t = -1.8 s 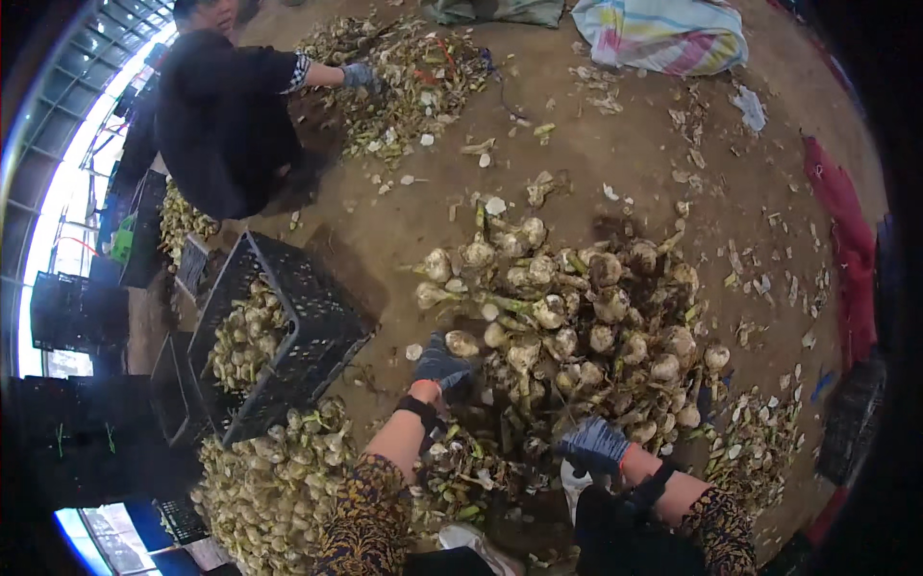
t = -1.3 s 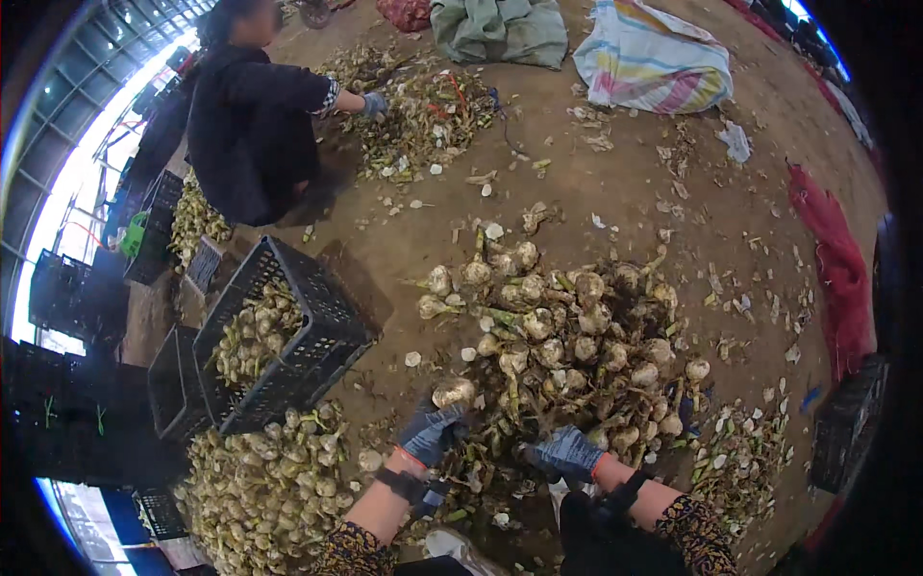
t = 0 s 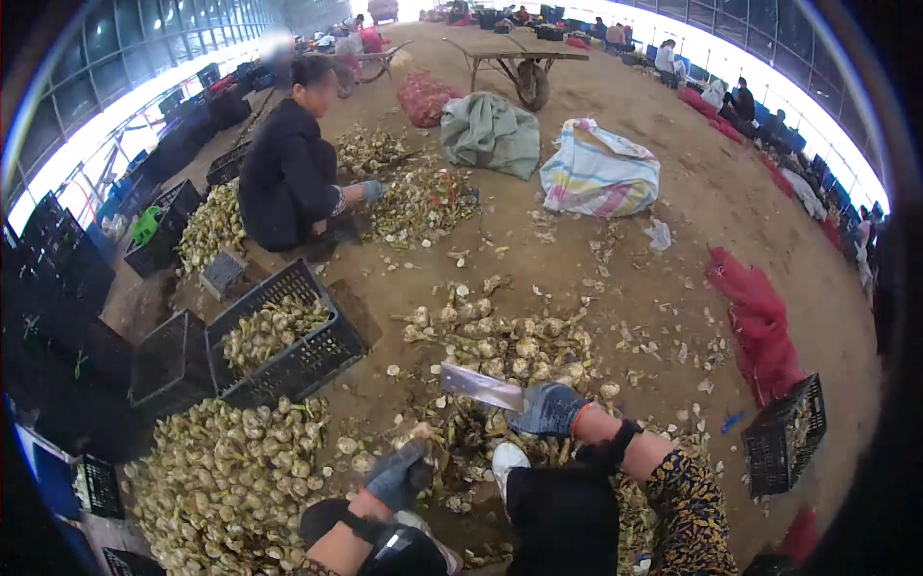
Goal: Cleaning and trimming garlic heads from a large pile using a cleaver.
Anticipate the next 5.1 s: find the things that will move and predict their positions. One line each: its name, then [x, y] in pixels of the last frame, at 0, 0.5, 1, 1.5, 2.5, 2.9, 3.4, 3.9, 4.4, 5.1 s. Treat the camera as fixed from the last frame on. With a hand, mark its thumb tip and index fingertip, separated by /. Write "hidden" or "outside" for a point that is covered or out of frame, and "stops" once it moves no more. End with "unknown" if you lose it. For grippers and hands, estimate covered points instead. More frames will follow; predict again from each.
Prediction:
steel cleaver: [482, 386] [417, 397] [431, 418] [470, 471] [449, 484] [493, 426] [454, 453] [615, 382] [742, 382] [716, 366]
garlic head: [420, 436] [430, 427] [428, 442] [452, 436] [452, 457] [419, 445] [419, 442] hidden hidden hidden
left hand: [421, 446]/[426, 445] [442, 431]/[449, 425] [445, 454]/[423, 426] [451, 443]/[444, 413] [453, 480]/[452, 456] [443, 460]/[425, 431] [418, 449]/[431, 442] [204, 440]/[186, 424] [275, 506]/[288, 504] [381, 509]/[376, 501]
right hand: [511, 420]/[528, 406] [450, 454]/[480, 431] [455, 455]/[472, 439] [507, 490]/[521, 471] [492, 496]/[506, 481] [500, 474]/[504, 474] [450, 498]/[445, 509] [601, 423]/[591, 435] [724, 416]/[713, 420] [696, 433]/[682, 432]

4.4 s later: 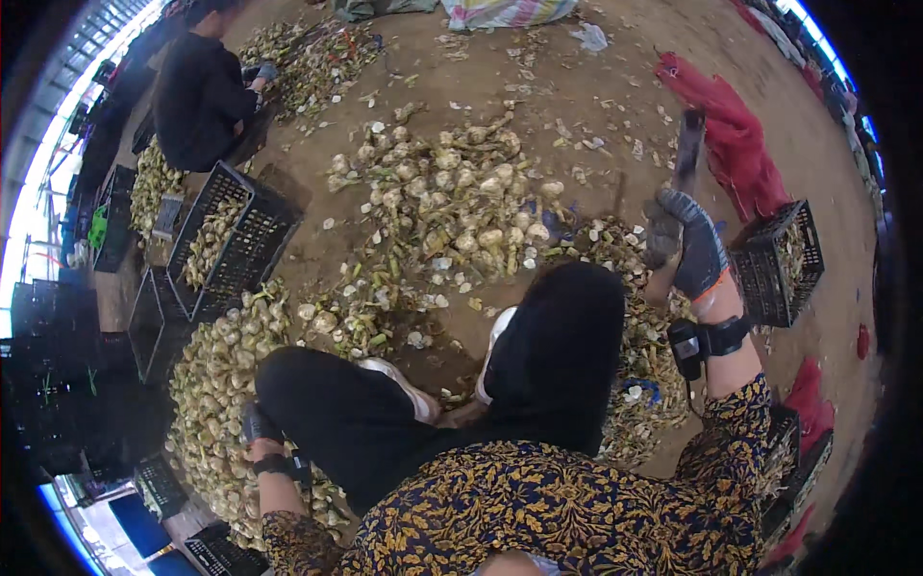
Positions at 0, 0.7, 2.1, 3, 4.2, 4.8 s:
steel cleaver: [688, 153] [602, 99] [436, 248] [416, 271] [442, 243] [406, 240]
garlic head: hidden hidden [396, 244] [421, 258] [381, 249] [378, 248]
left hand: [252, 395]/[265, 389] [345, 365]/[341, 359] [402, 247]/[395, 241] [414, 274]/[411, 257] [397, 251]/[388, 236] [373, 247]/[380, 246]
right hand: [672, 196]/[659, 202] [602, 197]/[587, 199] [456, 259]/[471, 249] [441, 273]/[458, 264] [460, 267]/[459, 264] [415, 271]/[411, 279]

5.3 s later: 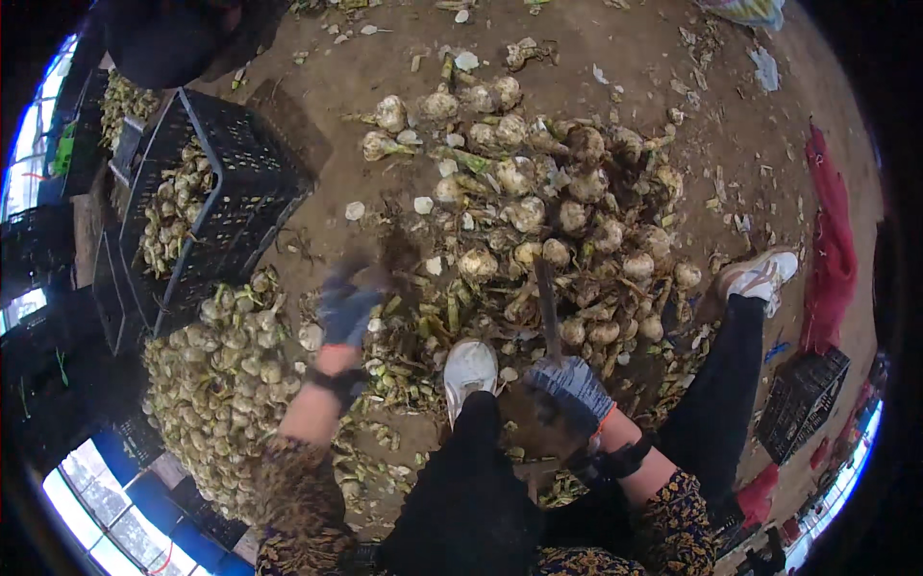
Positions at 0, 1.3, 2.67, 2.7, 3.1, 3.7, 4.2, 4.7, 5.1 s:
steel cleaver: [548, 310] [557, 335] [502, 347] [502, 348] [543, 321] [526, 335] [570, 309] [558, 326] [551, 322]
garlic head: [450, 189] [460, 190] [510, 313] [509, 313] [504, 335] [462, 297] hidden hidden hidden
garlic head: [477, 265] [477, 265] [477, 265] [477, 265] [477, 265] [477, 265] [477, 265] [494, 263] [462, 289]
left hand: [384, 277]/[370, 255] [464, 205]/[438, 183] [518, 344]/[512, 292] [517, 343]/[511, 295] [503, 368]/[498, 330] [480, 322]/[479, 294] [247, 318]/[236, 303] [484, 281]/[491, 246] [464, 296]/[461, 274]
right hand: [540, 381]/[538, 387] [555, 406]/[550, 383] [551, 379]/[571, 362] [551, 379]/[570, 362] [576, 363]/[587, 351] [520, 405]/[513, 422] [551, 371]/[548, 378] [553, 395]/[546, 388] [551, 385]/[558, 373]

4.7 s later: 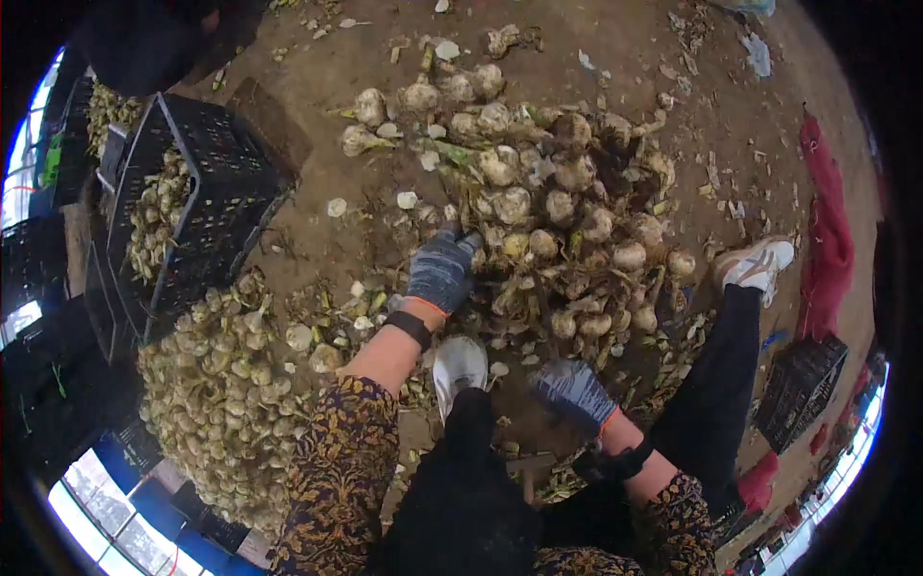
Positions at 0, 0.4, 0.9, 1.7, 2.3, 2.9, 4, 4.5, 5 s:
steel cleaver: [544, 320] [536, 315] [522, 311] [542, 312] [531, 328] [518, 335] [545, 337] [551, 319] [557, 341]
garlic head: [473, 256] [438, 286] [470, 320] [484, 337] [485, 334] [487, 341] [442, 242] [464, 244] [464, 244]
garlic head with short stalk: [371, 107] [371, 107] [371, 107] [371, 107] [371, 107] [371, 107] [371, 107] [371, 107] [392, 122]
left hand: [465, 276]/[470, 238] [441, 293]/[439, 270] [455, 325]/[486, 317] [491, 362]/[485, 323] [498, 362]/[486, 318] [498, 370]/[489, 328] [456, 268]/[419, 224] [397, 153]/[367, 112] [405, 141]/[380, 116]
right hand: [540, 391]/[533, 385] [538, 380]/[545, 368] [523, 371]/[538, 359] [540, 366]/[541, 356] [527, 375]/[538, 367] [523, 382]/[528, 365] [534, 387]/[547, 367] [542, 365]/[558, 354] [558, 401]/[567, 384]

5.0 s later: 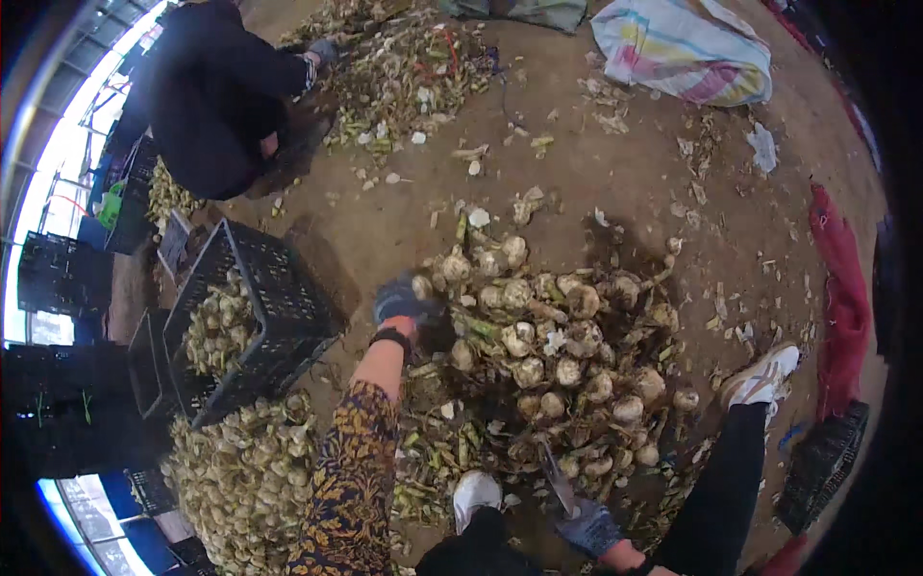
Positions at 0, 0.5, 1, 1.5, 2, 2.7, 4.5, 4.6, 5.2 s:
steel cleaver: [557, 477] [561, 500] [552, 505] [552, 515] [555, 520] [553, 519] [555, 495] stops
garlic head with short stalk: [423, 287] [450, 417] [452, 413] stops
left hand: [434, 304]/[413, 278] [457, 435]/[441, 396] [445, 430]/[443, 391] [446, 423]/[444, 385] stops
right hand: [553, 526]/[565, 512] [554, 546]/[555, 537] [550, 554]/[550, 546] [548, 554]/[544, 547] [542, 549]/[550, 547] [540, 551]/[544, 543] [541, 532]/[540, 527] stops

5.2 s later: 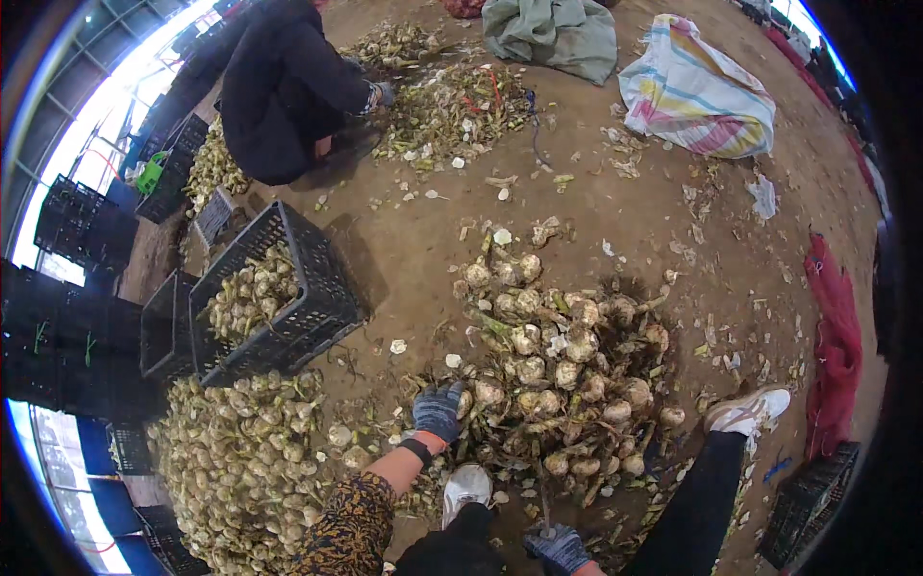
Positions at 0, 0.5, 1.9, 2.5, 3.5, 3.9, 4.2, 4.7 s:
garlic head with short stalk: [463, 403] [464, 402] [477, 428] [502, 455] [508, 463] stops
left hand: [456, 417]/[458, 380] [456, 419]/[455, 382] [489, 445]/[487, 412] [506, 473]/[508, 438] [511, 480]/[517, 452] [503, 479]/[509, 450] [510, 484]/[514, 449] [504, 485]/[514, 458]

